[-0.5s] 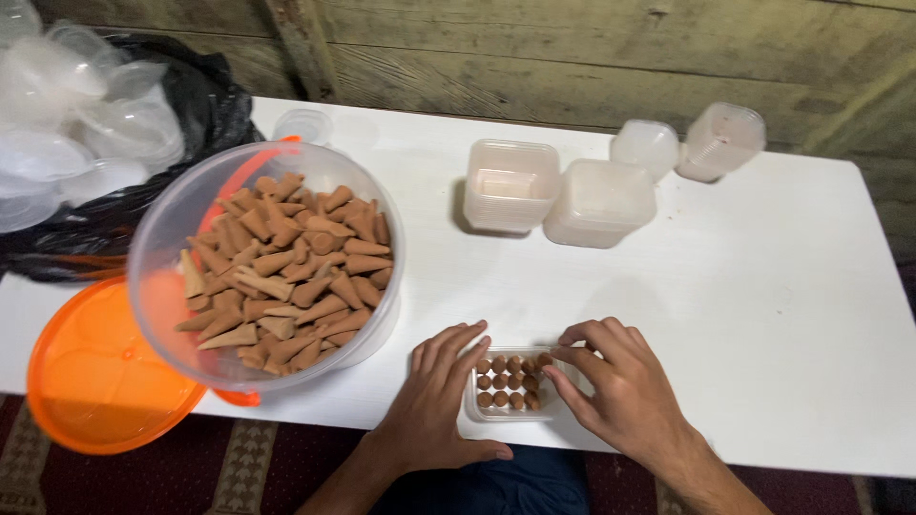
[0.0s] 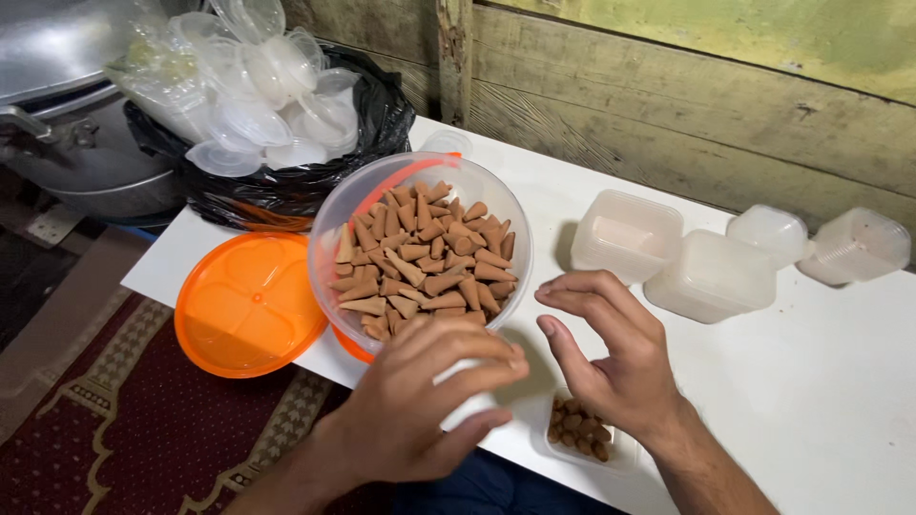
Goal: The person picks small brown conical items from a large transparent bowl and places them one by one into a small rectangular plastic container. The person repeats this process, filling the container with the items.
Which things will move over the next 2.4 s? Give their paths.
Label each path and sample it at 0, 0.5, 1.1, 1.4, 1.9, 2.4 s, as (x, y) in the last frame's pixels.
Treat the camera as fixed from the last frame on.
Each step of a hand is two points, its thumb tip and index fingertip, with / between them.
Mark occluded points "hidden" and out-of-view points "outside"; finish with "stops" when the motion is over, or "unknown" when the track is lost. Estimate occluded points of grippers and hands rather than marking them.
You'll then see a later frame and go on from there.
small brown cone: hidden hidden hidden hidden (610, 393) (677, 426)
left hand: (505, 418)/(524, 372) (424, 276)/(422, 259) (440, 293)/(441, 267) (463, 296)/(461, 273) (623, 412)/(610, 407) (606, 447)/(611, 393)
right hand: (545, 317)/(542, 299) (529, 278)/(505, 278) (528, 279)/(503, 279) (525, 297)/(512, 281) (620, 392)/(602, 387) (690, 442)/(687, 412)

